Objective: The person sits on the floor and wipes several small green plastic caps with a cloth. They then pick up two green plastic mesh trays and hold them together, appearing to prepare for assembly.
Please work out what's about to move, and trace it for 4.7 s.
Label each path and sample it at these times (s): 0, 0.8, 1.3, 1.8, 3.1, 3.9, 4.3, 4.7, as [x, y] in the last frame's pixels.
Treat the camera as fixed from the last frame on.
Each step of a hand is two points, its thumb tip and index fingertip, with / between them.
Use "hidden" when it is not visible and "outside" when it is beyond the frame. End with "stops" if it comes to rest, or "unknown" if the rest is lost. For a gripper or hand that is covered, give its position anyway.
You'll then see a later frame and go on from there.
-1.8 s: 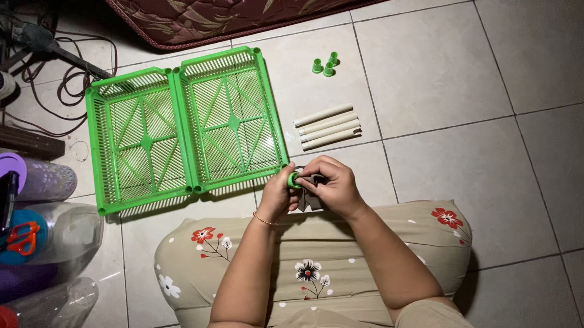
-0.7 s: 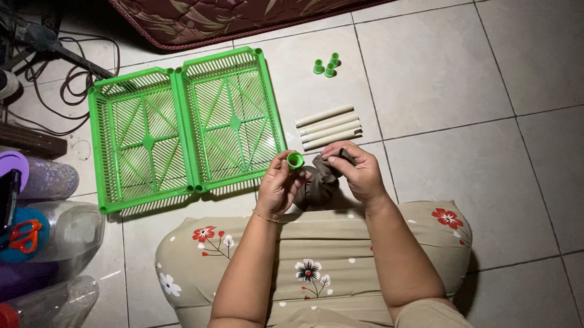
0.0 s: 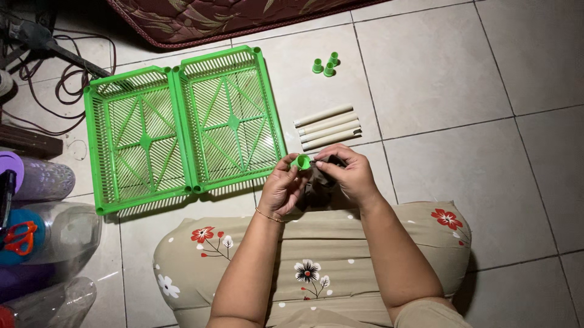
small green plastic cap: [302, 162] [301, 171] [299, 174] [299, 173] [299, 172] [297, 179] [299, 177] [293, 164]
dark grey-brown cloth: [319, 182] [312, 191] [314, 191] [318, 190] [311, 194] [310, 196] [320, 176] [301, 183]
left hand: [294, 166]/[297, 156] [302, 172]/[301, 163] [288, 162]/[302, 173] [285, 157]/[306, 176] [303, 177]/[302, 166] [294, 164]/[301, 179] [299, 161]/[295, 187] [285, 159]/[289, 163]
right hand: [319, 165]/[318, 160] [310, 168]/[314, 163] [314, 162]/[318, 156] [308, 171]/[307, 167] [310, 172]/[309, 169] [304, 171]/[303, 163] [322, 151]/[325, 146] [296, 173]/[299, 165]

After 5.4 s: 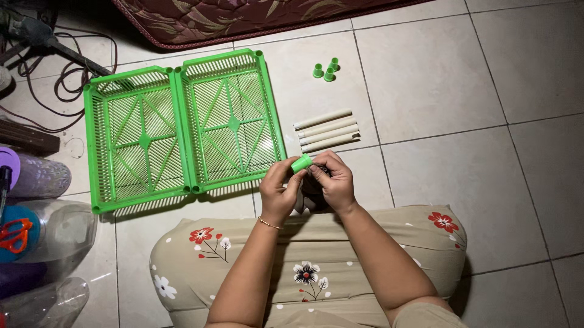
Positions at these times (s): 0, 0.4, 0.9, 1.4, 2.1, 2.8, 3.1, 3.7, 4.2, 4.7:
small green plastic cap: [301, 164] [301, 162] [308, 161] [306, 160] [312, 171] [299, 162] [302, 159] [295, 165] [293, 164] [298, 163]
left hand: [303, 171]/[297, 158] [301, 169]/[298, 156] [299, 173]/[301, 160] [300, 179]/[302, 164] [308, 179]/[306, 170] [303, 170]/[298, 158] [301, 176]/[288, 149] [300, 173]/[290, 151] [292, 174]/[285, 145] [296, 176]/[289, 151]
right hand: [310, 168]/[311, 168] [312, 168]/[313, 166] [324, 157]/[320, 157] [313, 163]/[312, 161] [315, 157]/[312, 159] [323, 157]/[319, 150] [313, 161]/[312, 151] [327, 155]/[326, 149] [304, 176]/[299, 162] [308, 170]/[304, 156]

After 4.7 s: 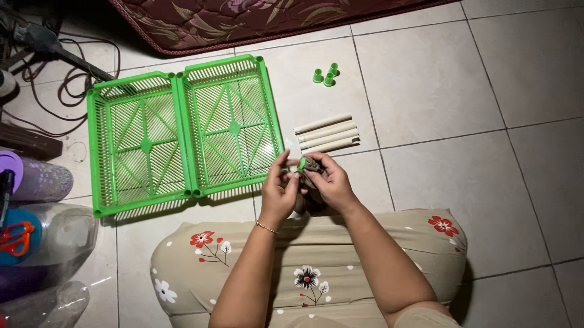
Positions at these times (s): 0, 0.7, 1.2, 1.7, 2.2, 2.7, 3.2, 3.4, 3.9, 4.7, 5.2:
small green plastic cap: [298, 165] [310, 170] [307, 164] [298, 163] [312, 170] [307, 167] [304, 167] [308, 166] [297, 167] [302, 169] [306, 170]
left hand: [296, 177]/[289, 152] [309, 181]/[310, 175] [299, 170]/[301, 165] [297, 171]/[298, 165] [307, 178]/[308, 173] [299, 171]/[301, 166] [301, 175]/[302, 169] [302, 177]/[304, 170] [294, 174]/[298, 173] [298, 179]/[299, 174] [298, 177]/[300, 170]
right hand: [308, 171]/[304, 158] [319, 160]/[319, 155] [332, 150]/[329, 145] [304, 170]/[304, 162] [320, 157]/[321, 159] [317, 157]/[320, 156] [312, 163]/[309, 163] [316, 160]/[312, 164] [302, 171]/[303, 162] [304, 168]/[306, 169] [334, 152]/[323, 154]

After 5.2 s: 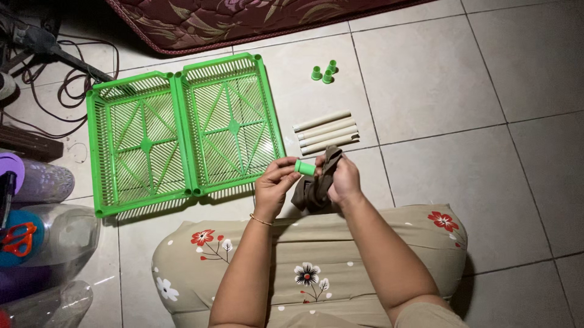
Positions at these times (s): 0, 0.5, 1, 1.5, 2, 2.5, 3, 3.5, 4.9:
small green plastic cap: [305, 169] [295, 165] [297, 179] [298, 171] [295, 177] [283, 176] [285, 172] [286, 174] [288, 167]
dark grey-brown cloth: [317, 184] [309, 188] [306, 193] [309, 192] [306, 194] [312, 182] [302, 183] [302, 192] [302, 191]
left hand: [297, 176]/[299, 169] [292, 172]/[292, 154] [291, 171]/[294, 174] [300, 177]/[299, 160] [294, 170]/[297, 174] [278, 157]/[285, 183] [274, 158]/[293, 175] [273, 160]/[285, 173] [287, 168]/[282, 153]
right hand: [333, 150]/[322, 152] [310, 168]/[306, 167] [307, 180]/[305, 176] [311, 170]/[308, 175] [308, 179]/[307, 177] [318, 161]/[309, 157] [302, 171]/[302, 167] [290, 184]/[284, 174] [304, 192]/[291, 170]

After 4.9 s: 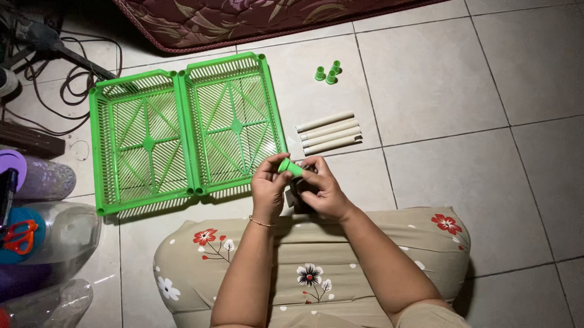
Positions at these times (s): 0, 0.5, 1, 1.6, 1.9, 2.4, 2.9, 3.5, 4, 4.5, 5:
small green plastic cap: [290, 168] [299, 179] [300, 178] [293, 171] [301, 176] [296, 176] [290, 173] [304, 121] [320, 71] [327, 77] [326, 77]
dark grey-brown cloth: [305, 192] [301, 205] [302, 202] [310, 186] [309, 195] [303, 199] [309, 191] [299, 204] [324, 201] stops
left hand: [290, 169]/[285, 153] [301, 185]/[293, 150] [301, 184]/[279, 145] [298, 181]/[296, 162] [303, 183]/[301, 170] [290, 170]/[295, 173] [274, 160]/[291, 173] [308, 122]/[298, 113] [321, 68]/[322, 57] [330, 75]/[333, 65] [337, 73]/[329, 54]
right hand: [306, 192]/[293, 171] [314, 180]/[299, 175] [311, 173]/[299, 178] [314, 172]/[312, 159] [309, 177]/[309, 171] [306, 176]/[308, 172] [316, 163]/[317, 159] [309, 203]/[311, 200] [303, 211]/[305, 211] [297, 209]/[300, 212] [296, 215]/[299, 220]

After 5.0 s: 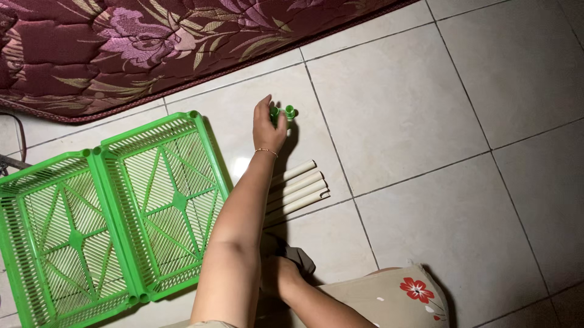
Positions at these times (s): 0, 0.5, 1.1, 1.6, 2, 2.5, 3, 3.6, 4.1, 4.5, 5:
dark grey-brown cloth: [290, 257] [289, 256] [289, 257] [289, 256] [291, 256] [291, 265] [288, 258] [261, 262] [284, 246] [281, 242] [229, 261]
bunch of cream plastic tubes: [294, 191] [294, 191] [294, 191] [294, 191] [293, 187] [305, 173] stops
green plastic mesh tray: [180, 201] [180, 201] [180, 201] [180, 201] [180, 201] [180, 201] [180, 201] [182, 194] [192, 192] [186, 214] [152, 260]
left hand: [283, 114]/[269, 94] [278, 114]/[278, 104] [301, 131]/[267, 102] [300, 141]/[261, 114] [304, 216]/[284, 171] [318, 197]/[300, 159] [296, 210]/[259, 173] [196, 254]/[209, 253] [197, 247]/[204, 250] [180, 277]/[181, 276] outside/[101, 318]
right hand: [261, 279]/[265, 281] [258, 284]/[264, 283] [253, 281]/[261, 280] [269, 279]/[268, 277] [263, 272]/[263, 271] [242, 270]/[243, 247] [252, 264]/[249, 242] [264, 266]/[262, 238] [285, 239]/[288, 228] [284, 231]/[287, 220] [241, 259]/[229, 247]

